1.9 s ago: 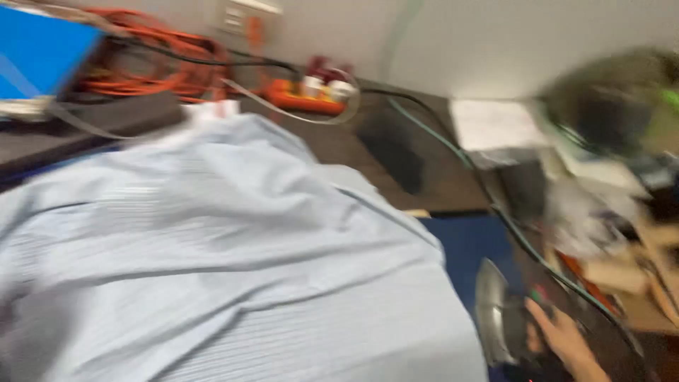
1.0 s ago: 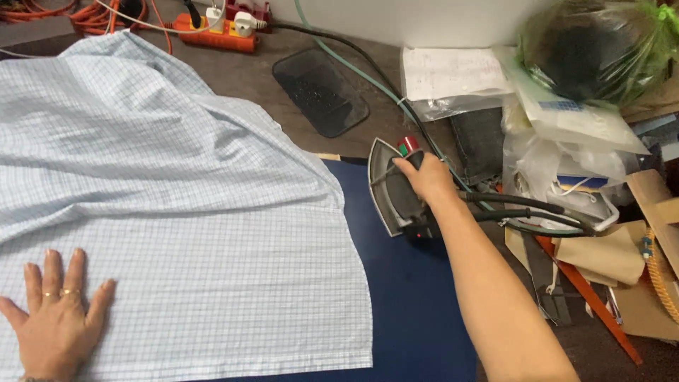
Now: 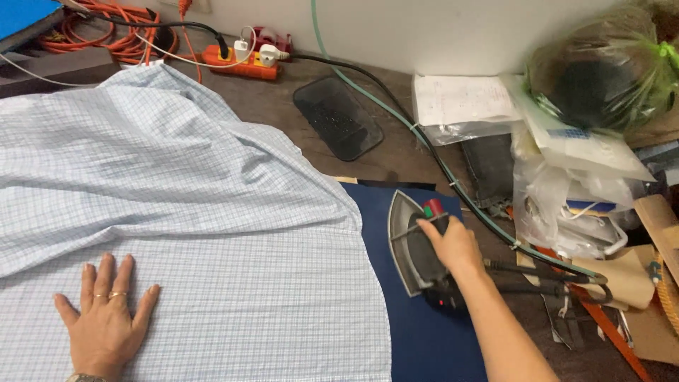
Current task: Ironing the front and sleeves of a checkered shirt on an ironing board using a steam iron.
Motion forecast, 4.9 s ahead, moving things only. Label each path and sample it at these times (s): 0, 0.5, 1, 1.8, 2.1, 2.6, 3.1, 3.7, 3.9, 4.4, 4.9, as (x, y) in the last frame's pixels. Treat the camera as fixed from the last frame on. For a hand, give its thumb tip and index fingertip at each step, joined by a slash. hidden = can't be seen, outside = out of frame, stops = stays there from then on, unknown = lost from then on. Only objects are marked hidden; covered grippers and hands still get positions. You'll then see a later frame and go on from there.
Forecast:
steam iron: (422, 249) (426, 218) (457, 294) (411, 210) (416, 229) (437, 285) (428, 219) (448, 299) (447, 323) (407, 248) (401, 230)
right hand: (420, 220)/(443, 231) (420, 186)/(440, 201) (454, 266)/(477, 268) (410, 176)/(416, 188) (411, 195)/(422, 216) (437, 254)/(449, 273) (431, 184)/(444, 209) (445, 271)/(456, 294) (444, 299)/(456, 314) (401, 222)/(421, 232) (392, 199)/(412, 215)

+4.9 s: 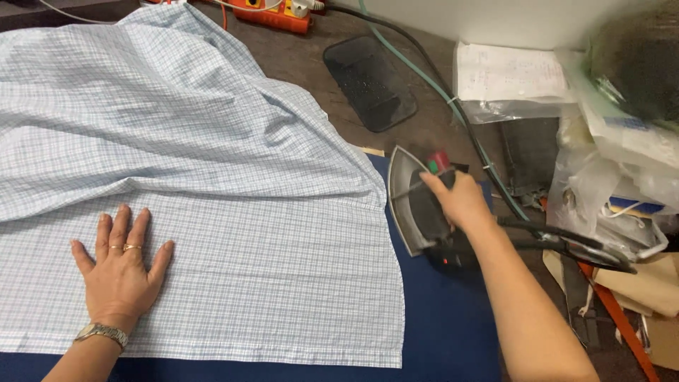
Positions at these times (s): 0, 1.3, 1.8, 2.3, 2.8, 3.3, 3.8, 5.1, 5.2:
steam iron: (428, 207) (483, 302) (504, 353) (477, 331) (468, 359) (464, 332) (475, 300) (369, 316) (367, 311)
left hand: (171, 245)/(146, 213) (172, 244)/(146, 212) (172, 244)/(147, 211) (170, 244)/(146, 212) (169, 244)/(145, 212) (168, 243)/(146, 211) (171, 244)/(146, 209) (270, 289)/(261, 250) (262, 289)/(252, 250)
right hand: (423, 174)/(441, 193) (486, 278)/(505, 303) (513, 336)/(534, 373) (487, 311)/(498, 332) (478, 343)/(488, 366) (474, 302)/(491, 346) (481, 274)/(494, 300) (376, 324)/(379, 315) (372, 321)/(377, 314)

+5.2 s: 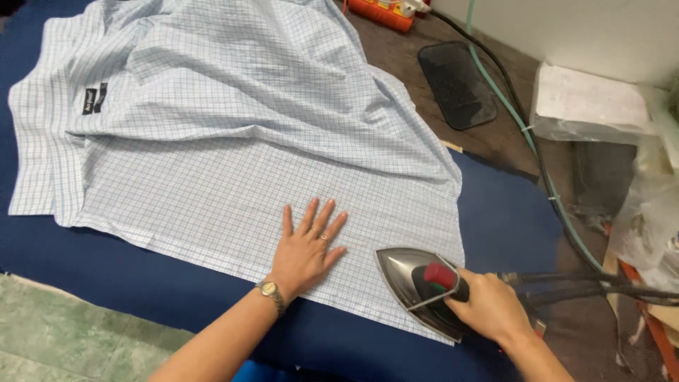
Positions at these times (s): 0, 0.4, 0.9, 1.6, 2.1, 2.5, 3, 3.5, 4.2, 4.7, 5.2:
steam iron: (440, 289) (407, 281) (341, 257) (252, 234) (372, 272) (466, 298) (459, 287) (388, 240) (287, 180) (419, 217) (457, 230)
left hand: (346, 250)/(346, 213) (276, 230)/(275, 193) (174, 186)/(168, 158) (167, 179)/(166, 154) (168, 181)/(164, 154) (166, 182)/(161, 150) (309, 226)/(316, 190) (259, 198)/(256, 163) (175, 176)/(167, 154) (173, 178)/(164, 155) (295, 183)/(300, 162)
right hand: (445, 297)/(448, 293) (411, 285)/(417, 284) (340, 263)/(353, 256) (250, 243)/(262, 232) (377, 283)/(381, 270) (471, 302)/(473, 289) (464, 290)/(466, 286) (385, 236)/(394, 242) (286, 176)/(294, 173) (424, 212)/(423, 202) (464, 229)/(467, 228)

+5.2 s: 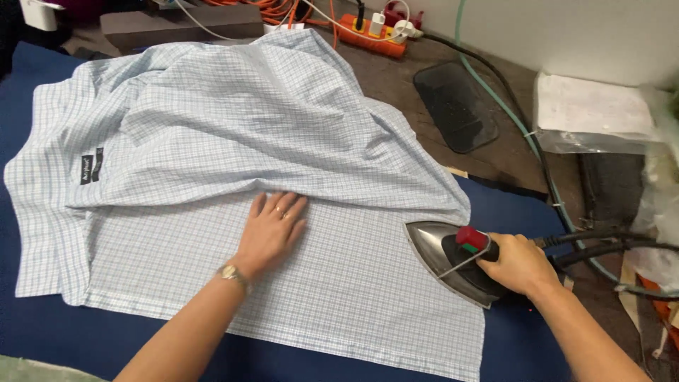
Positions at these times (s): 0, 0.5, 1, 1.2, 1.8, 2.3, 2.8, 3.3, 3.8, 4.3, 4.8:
steam iron: (472, 260) (413, 242) (326, 215) (299, 212) (369, 246) (479, 307) (437, 318) (337, 271) (251, 232) (198, 224) (178, 225)
light blue checkered shirt: (249, 183) (249, 183) (249, 183) (249, 183) (249, 183) (249, 183) (249, 183) (249, 183) (249, 183) (249, 183) (221, 169)
left hand: (303, 223)/(305, 200) (287, 206)/(287, 191) (238, 191)/(241, 187) (206, 202)/(207, 191) (209, 217)/(200, 201) (208, 216)/(200, 194) (275, 249)/(273, 215) (219, 218)/(211, 196) (181, 214)/(178, 201) (68, 200)/(25, 182) (1, 193)/outside
right hand: (479, 259)/(482, 256) (415, 233)/(423, 237) (322, 213)/(331, 207) (291, 204)/(306, 197) (374, 244)/(381, 243) (489, 303)/(491, 307) (443, 320)/(448, 319) (335, 264)/(345, 270) (247, 223)/(263, 220) (185, 217)/(210, 199) (171, 215)/(189, 214)

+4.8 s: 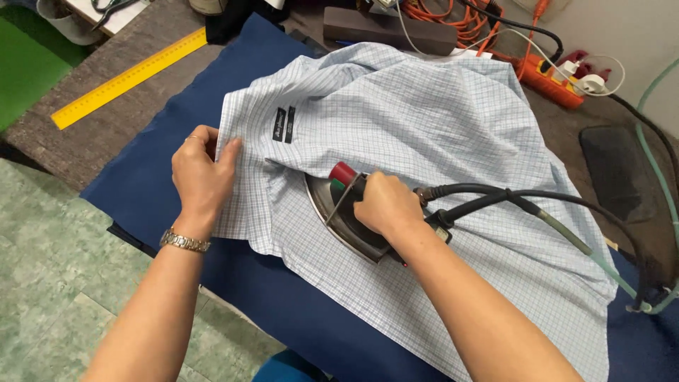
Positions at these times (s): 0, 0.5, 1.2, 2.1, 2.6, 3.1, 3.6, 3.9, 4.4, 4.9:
steam iron: (361, 214) (347, 214) (340, 220) (337, 225) (336, 233) (335, 241) (337, 245) (346, 225) (394, 224) (472, 255)
light blue checkered shirt: (408, 175) (405, 176) (410, 176) (409, 178) (410, 187) (408, 185) (402, 185) stops
left hand: (237, 144)/(226, 145) (235, 148)/(227, 148) (239, 188)/(227, 189) (241, 205)/(231, 209) (249, 192)/(235, 197) (241, 212)/(227, 209) (243, 209)/(229, 208) (233, 210)/(212, 202) (323, 204)/(318, 184) (335, 203)/(317, 191)
right hand: (358, 204)/(371, 208) (346, 212)/(360, 208) (341, 224)/(351, 209) (338, 224)/(350, 215) (339, 226)/(351, 222) (336, 242)/(349, 231) (342, 242)/(353, 235) (355, 219)/(359, 216) (401, 215)/(402, 208) (481, 254)/(485, 249)

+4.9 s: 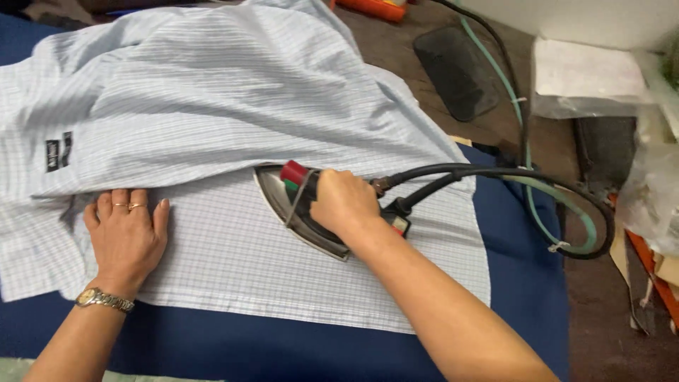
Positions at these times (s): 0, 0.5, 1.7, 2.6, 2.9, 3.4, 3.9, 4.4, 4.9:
steam iron: (316, 207) (443, 236) (380, 266) (172, 256) (217, 261) (397, 284) (514, 282) (538, 275) (548, 275)
light blue checkered shirt: (249, 157) (249, 157) (249, 157) (249, 157) (249, 157) (249, 157) (249, 157) (249, 157) (258, 176)
left hand: (164, 205)/(140, 199) (163, 205)/(128, 201) (150, 212)/(121, 189) outside (116, 228)/(107, 197) (162, 225)/(133, 188) (161, 226)/(139, 188) (80, 239)/(78, 221) (31, 233)/(17, 248)
right hand: (322, 203)/(330, 195) (455, 229)/(462, 221) (380, 277)/(385, 273) (144, 268)/(154, 256) (218, 267)/(214, 260) (409, 296)/(416, 280) (537, 279)/(539, 272) (549, 273)/(559, 263) (476, 313)/(485, 323)

